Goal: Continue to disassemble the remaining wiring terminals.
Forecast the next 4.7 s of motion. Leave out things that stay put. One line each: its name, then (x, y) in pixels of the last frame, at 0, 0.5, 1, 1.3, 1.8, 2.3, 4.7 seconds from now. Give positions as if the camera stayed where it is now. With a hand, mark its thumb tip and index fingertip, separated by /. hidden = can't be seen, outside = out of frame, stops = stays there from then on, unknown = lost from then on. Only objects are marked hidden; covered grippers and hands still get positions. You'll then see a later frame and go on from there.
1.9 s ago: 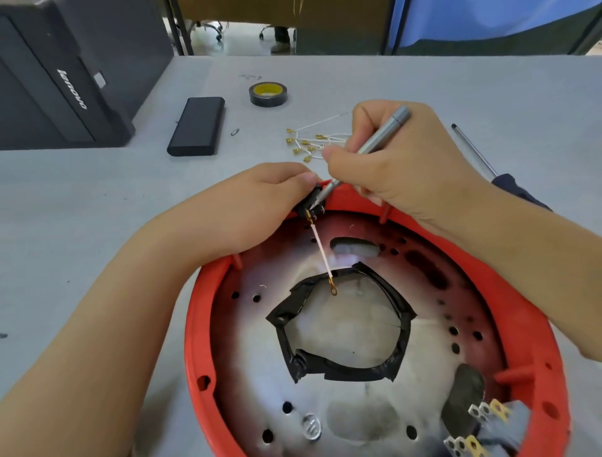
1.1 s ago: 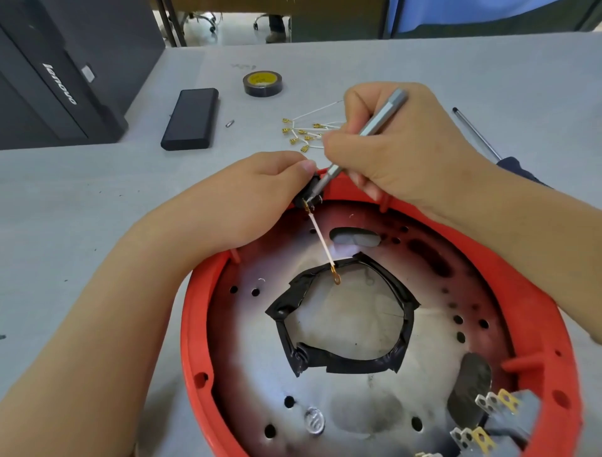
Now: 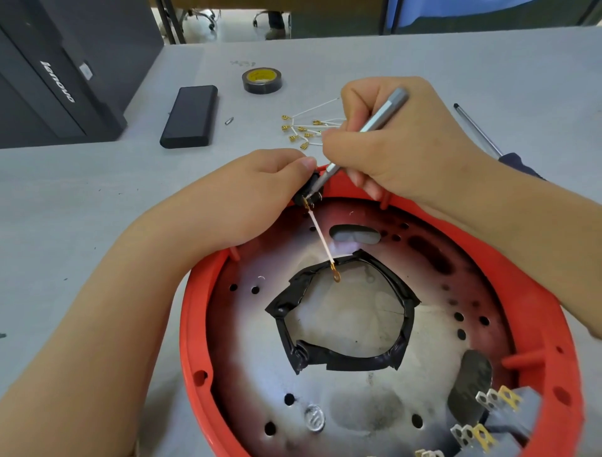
round red cooker base with metal plate: (374, 334) (374, 331) (384, 285) (388, 289) (392, 291) (394, 295) (391, 296)
slim silver screwdriver: (360, 138) (365, 127) (385, 89) (336, 80) (295, 103) (286, 119) (272, 109)
black plastic socket bracket: (308, 190) (306, 193) (294, 173) (286, 179) (291, 177) stops
left hand: (314, 154)/(316, 184) (314, 160)/(323, 189) (287, 142)/(305, 155) (281, 157)/(295, 181) (295, 139)/(311, 170) (290, 149)/(316, 169) (291, 143)/(317, 161)
right hand: (323, 140)/(362, 142) (324, 122)/(366, 127) (318, 96)/(353, 106) (298, 102)/(303, 102) (268, 116)/(277, 120) (262, 138)/(266, 149) (247, 110)/(261, 136)

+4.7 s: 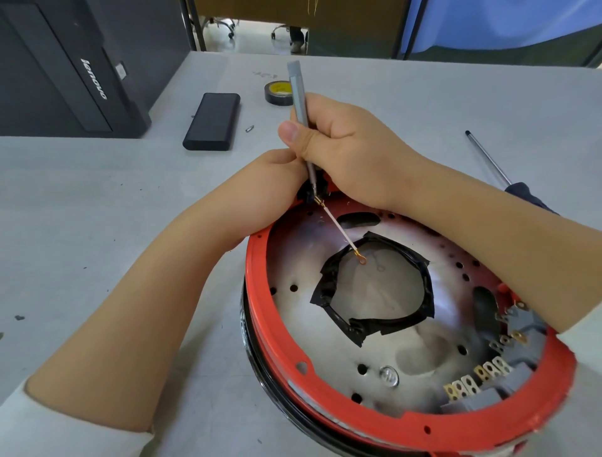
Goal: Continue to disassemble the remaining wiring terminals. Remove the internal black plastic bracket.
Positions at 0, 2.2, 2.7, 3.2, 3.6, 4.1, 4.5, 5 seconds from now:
round red cooker base with metal plate: (400, 311) hidden (402, 306) (403, 303) (395, 300) stops
slim silver screwdriver: (303, 124) (318, 123) (290, 129) (380, 61) (383, 235) (371, 249) (372, 252) (362, 266)
short white wire with brass terminals: (340, 231) (340, 231) (340, 231) (340, 231) (340, 231) (346, 258) (351, 280) (356, 309)
right hand: (279, 123)/(290, 148) (289, 127)/(297, 143) (271, 136)/(303, 160) (342, 69)/(333, 68) (382, 281)/(386, 271) (384, 269)/(369, 259) (373, 276)/(373, 273) (362, 281)/(358, 272)

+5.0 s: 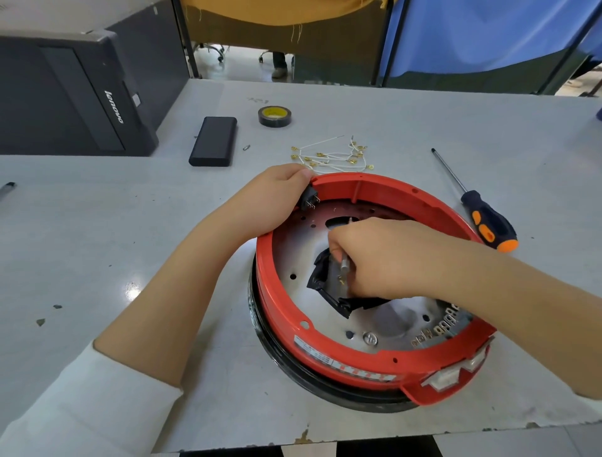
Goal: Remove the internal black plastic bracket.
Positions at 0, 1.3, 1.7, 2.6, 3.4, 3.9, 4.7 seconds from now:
round red cooker base with metal plate: (372, 286) (380, 283) (371, 287) (369, 288) (368, 307) stops
slim silver screwdriver: (346, 259) (344, 138) (417, 162) (434, 182) stops
short white wire with brass terminals: (340, 285) (332, 159) (362, 165) hidden hidden hidden hidden
black plastic socket bracket: (308, 197) (309, 200) (307, 201) (307, 200) (334, 216) (336, 207) (351, 200)
left hand: (307, 165)/(308, 190) (308, 163)/(313, 191) (307, 164)/(313, 190) (317, 170)/(319, 195) (314, 198)/(319, 182) (309, 200)/(318, 190) (337, 202)/(339, 184)
right hand: (345, 269)/(342, 261) (331, 168)/(333, 155) (412, 163)/(402, 164) (322, 189)/(310, 160) (344, 216)/(329, 167) (332, 206)/(338, 180) (350, 199)/(356, 177)

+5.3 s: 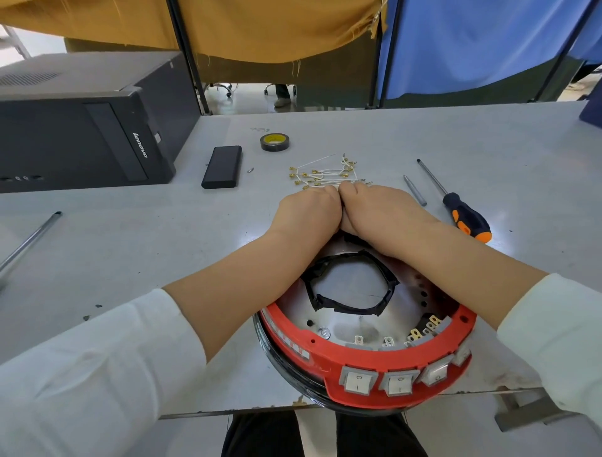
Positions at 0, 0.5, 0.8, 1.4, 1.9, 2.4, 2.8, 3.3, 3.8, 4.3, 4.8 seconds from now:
black plastic socket bracket: (341, 205) (340, 206) (340, 205) (329, 208) (329, 205) (334, 205) hidden hidden hidden (329, 204) (324, 208)
left hand: (319, 197)/(320, 191) (322, 200)/(319, 193) (324, 200)/(320, 192) (312, 213)/(310, 199) (304, 205)/(314, 200) (322, 214)/(325, 194) (332, 199)/(330, 192) (343, 198)/(329, 191) (345, 197)/(332, 193) (336, 227)/(317, 201) (307, 213)/(311, 208)
right hand: (338, 200)/(344, 192) (341, 200)/(343, 195) (340, 201)/(342, 197) (318, 214)/(328, 188) (314, 207)/(329, 187) (334, 225)/(333, 197) (352, 210)/(356, 206) (348, 211)/(356, 205) (348, 208)/(355, 204) (341, 221)/(334, 188) (317, 212)/(326, 192)

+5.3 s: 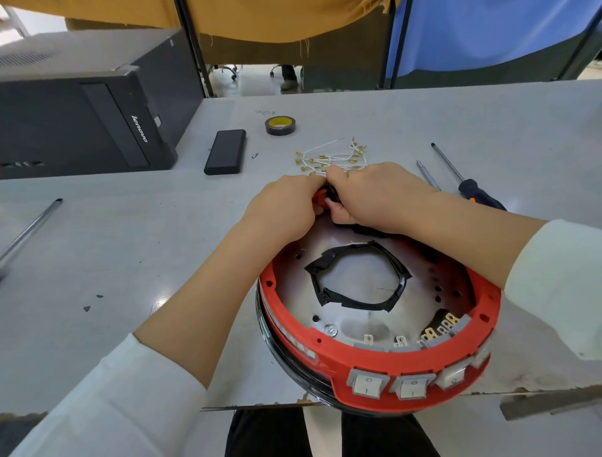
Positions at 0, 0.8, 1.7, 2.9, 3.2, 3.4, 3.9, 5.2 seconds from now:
round red cooker base with metal plate: (374, 294) (375, 293) (362, 292) (359, 290) (362, 289) (367, 290) (371, 294) (379, 290)
black plastic socket bracket: (331, 193) (338, 190) (341, 194) (333, 188) (335, 189) (332, 191) (349, 155) (327, 185)
left hand: (315, 202)/(323, 193) (317, 202)/(313, 200) (353, 206)/(333, 187) (348, 201)/(334, 167) (325, 203)/(320, 198) (318, 204)/(319, 198) (319, 202)/(327, 189) (318, 201)/(331, 186)
right hand: (324, 198)/(336, 177) (341, 211)/(341, 178) (355, 205)/(370, 194) (352, 203)/(360, 176) (327, 200)/(335, 176) (323, 195)/(334, 174) (337, 156)/(349, 149) (339, 170)/(339, 162)

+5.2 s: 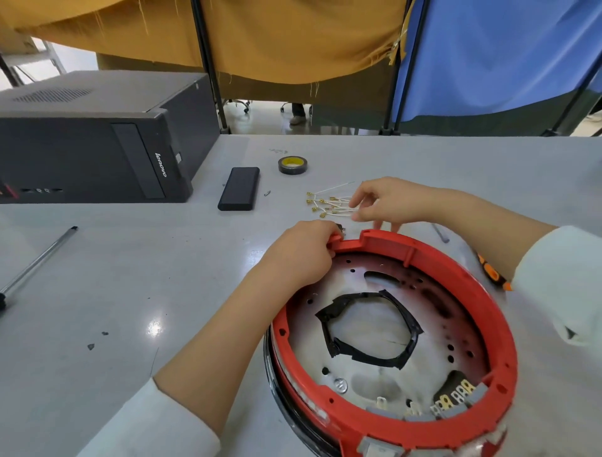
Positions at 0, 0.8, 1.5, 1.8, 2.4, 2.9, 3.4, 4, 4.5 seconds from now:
round red cooker base with metal plate: (388, 341) (382, 361) (366, 371) (388, 359) (395, 352) (381, 342) (386, 340) (384, 340) (379, 333)
left hand: (328, 246)/(341, 231) (310, 289)/(296, 276) (270, 287)/(282, 245) (326, 272)/(300, 247) (297, 274)/(306, 265) (344, 243)/(336, 234) (340, 240)/(341, 226) (336, 247)/(339, 228) (334, 246)/(339, 228)
right hand: (349, 216)/(349, 208) (427, 248)/(401, 244) (396, 257)/(404, 268) (404, 245)/(398, 252) (378, 242)/(363, 235) (359, 237)/(353, 227) (361, 237)/(357, 223) stops

